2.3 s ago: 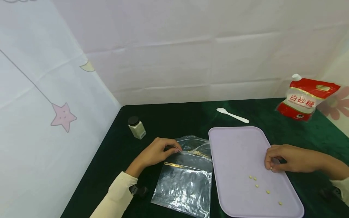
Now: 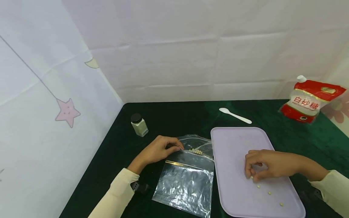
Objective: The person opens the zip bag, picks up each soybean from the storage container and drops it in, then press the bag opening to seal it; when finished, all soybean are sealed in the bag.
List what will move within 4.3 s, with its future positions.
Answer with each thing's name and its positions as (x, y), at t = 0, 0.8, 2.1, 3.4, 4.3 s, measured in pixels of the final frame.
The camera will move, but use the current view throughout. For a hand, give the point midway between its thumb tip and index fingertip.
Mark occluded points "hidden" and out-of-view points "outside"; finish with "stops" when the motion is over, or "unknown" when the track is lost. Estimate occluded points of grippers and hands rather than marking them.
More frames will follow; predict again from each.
yellow soybean: (251, 177) (240, 165) hidden hidden hidden
yellow soybean: (257, 179) (257, 179) (257, 179) (255, 176) (221, 134)
right hand: (247, 178) (237, 165) (230, 156) (250, 174) (218, 135)

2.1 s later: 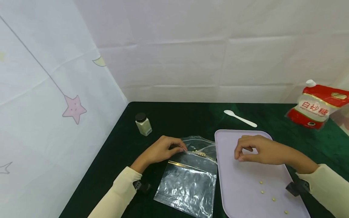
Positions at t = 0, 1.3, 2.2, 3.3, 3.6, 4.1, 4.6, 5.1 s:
yellow soybean: (261, 182) (259, 180) (225, 137) hidden hidden hidden hidden hidden
yellow soybean: (262, 192) (262, 192) (262, 192) (262, 192) (262, 192) (262, 192) (247, 171) (219, 147)
right hand: (234, 159) (254, 179) (223, 137) (236, 169) (255, 187) (257, 192) (245, 172) (217, 148)

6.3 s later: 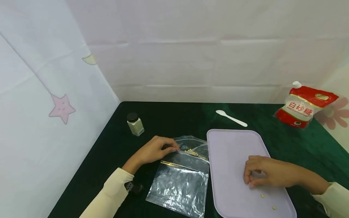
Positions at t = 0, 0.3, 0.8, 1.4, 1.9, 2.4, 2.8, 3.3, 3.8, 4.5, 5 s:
yellow soybean: (262, 196) (264, 199) (274, 208) (273, 206) (273, 206) (260, 188) (226, 149) (199, 139) hidden hidden hidden
yellow soybean: (274, 208) (274, 208) (274, 208) (274, 208) (274, 208) (274, 208) (274, 208) (274, 208) (274, 208) (274, 208) (269, 197)
right hand: (244, 182) (259, 193) (272, 203) (275, 206) (269, 205) (256, 188) (223, 150) (196, 140) (214, 149) (273, 201) (280, 206)

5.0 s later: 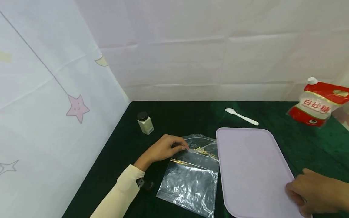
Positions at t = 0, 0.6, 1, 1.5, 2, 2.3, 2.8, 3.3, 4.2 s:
yellow soybean: (289, 199) (274, 185) (251, 165) (222, 135) (208, 137) hidden hidden hidden hidden
left hand: (182, 148) (182, 148) (182, 148) (182, 148) (182, 148) (182, 148) (183, 145) (175, 135) (173, 138)
right hand: (293, 208) (271, 186) (249, 165) (220, 136) (206, 135) (206, 137) (210, 144) (211, 141) (209, 141)

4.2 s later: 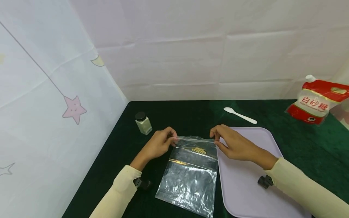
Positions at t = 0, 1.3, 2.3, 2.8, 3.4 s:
right hand: (208, 140) (178, 140) (185, 142) (195, 142) (207, 143)

